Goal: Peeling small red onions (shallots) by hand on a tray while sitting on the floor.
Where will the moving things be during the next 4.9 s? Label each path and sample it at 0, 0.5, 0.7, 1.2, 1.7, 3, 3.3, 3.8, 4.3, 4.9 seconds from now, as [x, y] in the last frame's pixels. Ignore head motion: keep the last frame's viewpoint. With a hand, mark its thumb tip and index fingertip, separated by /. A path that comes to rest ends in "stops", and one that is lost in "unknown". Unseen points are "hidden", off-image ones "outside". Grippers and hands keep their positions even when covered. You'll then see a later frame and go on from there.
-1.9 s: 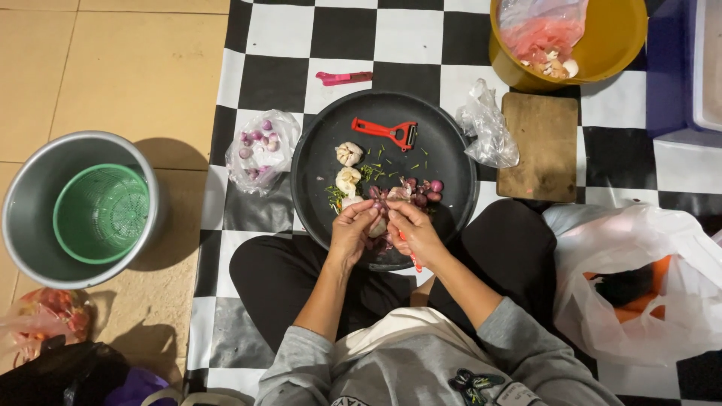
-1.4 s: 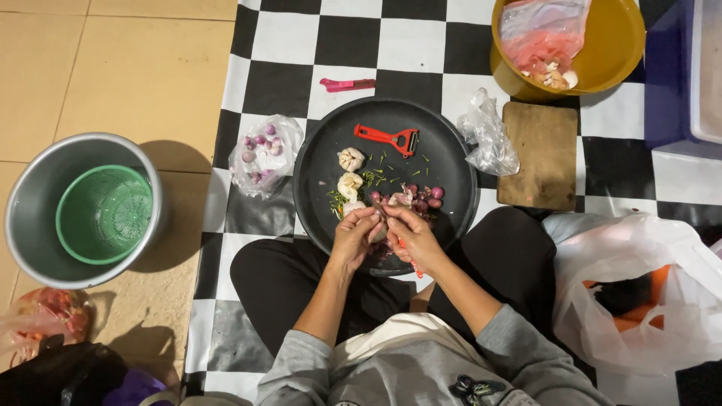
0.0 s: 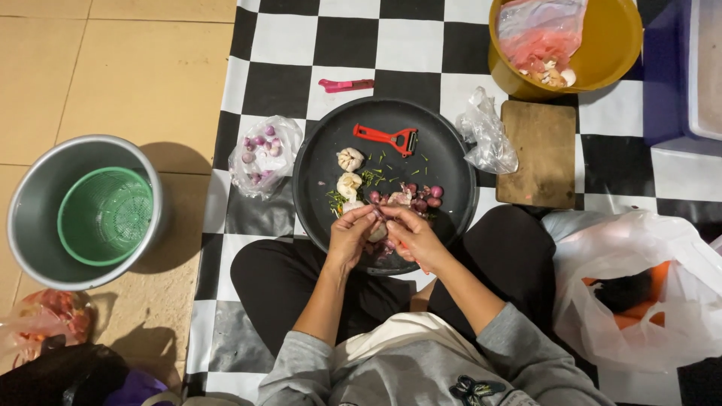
small knife with red handle: [404, 242] [406, 242] [406, 243] [398, 234] [405, 239] [387, 226] [386, 225] [401, 232] [402, 230] [415, 218]
small purple shallot: [378, 213] [377, 212] [377, 213] [373, 214] [379, 215] [364, 217] [364, 216] [379, 211] [373, 217] [363, 210]
left hand: [372, 218]/[370, 208] [372, 216]/[369, 201] [371, 215]/[366, 199] [372, 217]/[363, 200] [377, 218]/[367, 200] [373, 217]/[360, 202] [373, 218]/[360, 203] [376, 217]/[363, 200] [377, 223]/[350, 187] [359, 211]/[340, 189]
right hand: [391, 223]/[384, 208] [394, 220]/[386, 209] [394, 221]/[386, 208] [384, 231]/[378, 210] [393, 218]/[388, 209] [380, 229]/[376, 212] [384, 228]/[377, 215] [393, 217]/[389, 205] [387, 224]/[384, 203] [410, 209]/[406, 205]

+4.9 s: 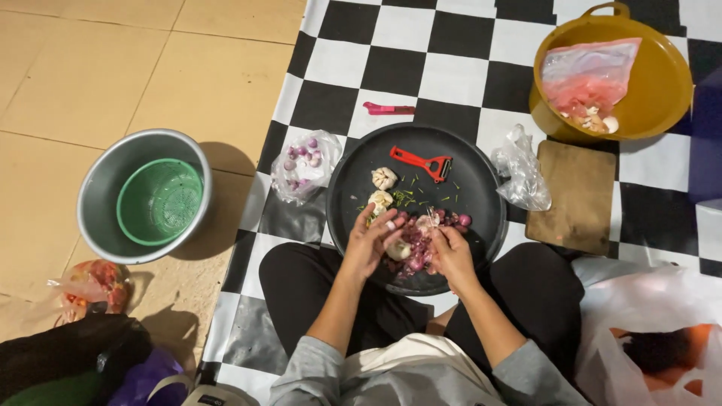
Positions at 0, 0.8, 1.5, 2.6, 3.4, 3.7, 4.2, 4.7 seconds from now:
small knife with red handle: [440, 241] [466, 237] [440, 249] [417, 251] [412, 247] [414, 246] [426, 263] [431, 258]
small purple shallot: [390, 226] [272, 161] stops
small purple shallot: hidden hidden [392, 225] [395, 228] [396, 238] [401, 238] [407, 237] [407, 239]
left hand: [385, 226]/[370, 203] [370, 183]/[370, 170] [396, 235]/[395, 216] [393, 235]/[394, 220] [395, 235]/[399, 227] [399, 238]/[402, 231] [403, 243]/[401, 221] [403, 241]/[405, 228]
right hand: [436, 231]/[432, 227] [469, 219]/[465, 215] [440, 233]/[432, 228] [410, 245]/[405, 229] [407, 248]/[403, 236] [406, 246]/[403, 238] [421, 236]/[416, 238] [428, 231]/[424, 232]

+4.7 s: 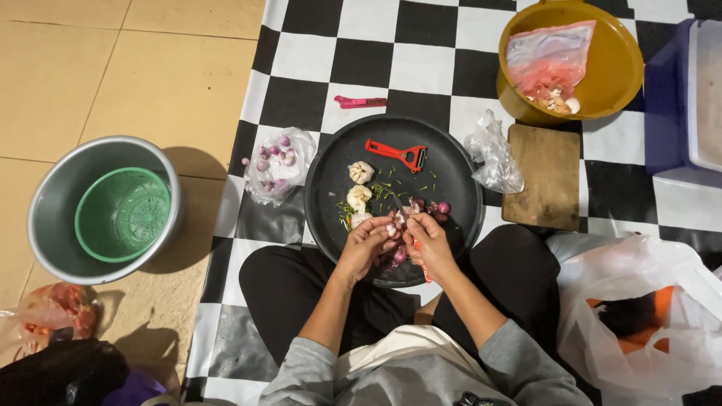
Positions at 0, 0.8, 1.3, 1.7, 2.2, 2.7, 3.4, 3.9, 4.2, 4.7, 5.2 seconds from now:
small knife with red handle: [416, 245] [412, 247] [414, 248] [415, 243] [408, 244] [409, 252] [413, 242] [396, 238] [394, 237] [420, 231] [418, 226]
small purple shallot: [391, 229] [391, 221] [390, 225] [379, 222] [383, 221] [383, 220] [378, 228] [377, 228] [381, 230] [372, 210] [266, 162]
left hand: [388, 231]/[389, 218] [376, 220]/[385, 213] [380, 226]/[387, 216] [378, 223]/[381, 215] [378, 224]/[379, 213] [380, 225]/[381, 211] [382, 229]/[379, 213] [385, 231]/[382, 215] [387, 233]/[384, 217] [370, 214]/[365, 200] [269, 165]/[263, 162]
right hand: [411, 219]/[408, 220] [405, 224]/[402, 218] [406, 224]/[401, 216] [410, 223]/[406, 216] [397, 230]/[391, 219] [401, 228]/[394, 217] [400, 231]/[398, 221] [391, 239]/[386, 223] [391, 236]/[383, 223] [414, 219]/[410, 209] [412, 222]/[408, 217]

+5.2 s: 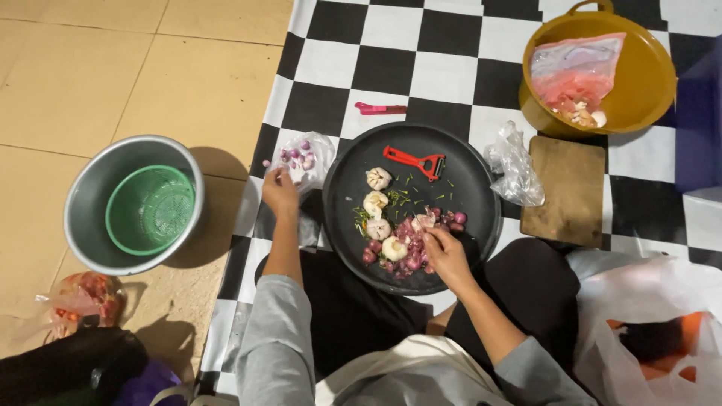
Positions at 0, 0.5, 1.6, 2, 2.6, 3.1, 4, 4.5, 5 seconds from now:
small knife with red handle: [432, 242] [431, 240] [425, 246] [416, 246] [410, 243] [420, 253] [423, 248] [414, 246] [411, 246]
left hand: [286, 174]/[280, 170] [266, 160]/[265, 163] [394, 235]/[391, 218] [397, 237]/[393, 222] [397, 239]/[393, 229] [398, 237]/[394, 224] [392, 231]/[388, 214] [395, 235]/[393, 221] [387, 229]/[391, 219]
right hand: [426, 238]/[423, 232] [424, 235]/[421, 230] [416, 240]/[411, 226] [406, 245]/[404, 227] [405, 244]/[400, 230] [414, 238]/[406, 229] [413, 239]/[410, 227] [401, 244]/[399, 224] [396, 247]/[395, 225]

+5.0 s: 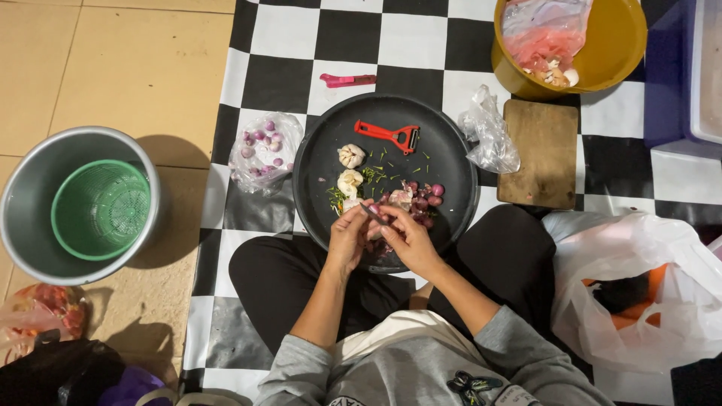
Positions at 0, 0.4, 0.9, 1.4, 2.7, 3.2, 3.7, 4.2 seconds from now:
small knife with red handle: [390, 228] [387, 225] [392, 225] [394, 225] [386, 224] [399, 237] [406, 232] [406, 232]
left hand: [365, 212]/[368, 201] [371, 213]/[371, 203] [372, 216]/[372, 205] [372, 216]/[373, 203] [371, 214]/[372, 201] [375, 215]/[376, 202] [372, 214]/[363, 195] [369, 210]/[353, 187]
right hand: [375, 230]/[373, 207] [381, 228]/[375, 208] [387, 223]/[378, 210] [387, 226]/[389, 215] [380, 227]/[376, 209] [393, 213]/[387, 205] [400, 209]/[395, 203] [403, 207]/[397, 199]

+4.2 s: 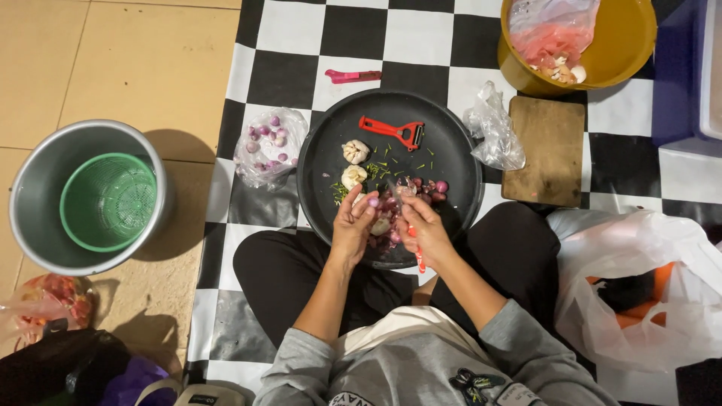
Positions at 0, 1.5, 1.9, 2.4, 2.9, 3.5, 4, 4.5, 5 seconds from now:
small knife with red handle: [411, 231] [438, 217] [412, 216] [424, 209] [418, 217] [406, 242] [386, 229] [391, 230] [392, 231]
small purple shallot: hidden [400, 187] [395, 200] [398, 187] [402, 193] [368, 218] stops
left hand: [373, 209]/[358, 186] [402, 189]/[398, 177] [391, 199]/[388, 196] [395, 186]/[393, 179] [405, 203]/[400, 190] [366, 220]/[361, 209] [371, 220]/[369, 213] [376, 223]/[373, 214] [372, 219]/[368, 211]
right hand: [407, 206]/[402, 198] [436, 192]/[430, 186] [406, 207]/[404, 189] [425, 188]/[420, 186] [419, 193]/[418, 213] [396, 217]/[392, 213] [378, 230]/[373, 210] [378, 224]/[375, 213] [381, 225]/[376, 210]

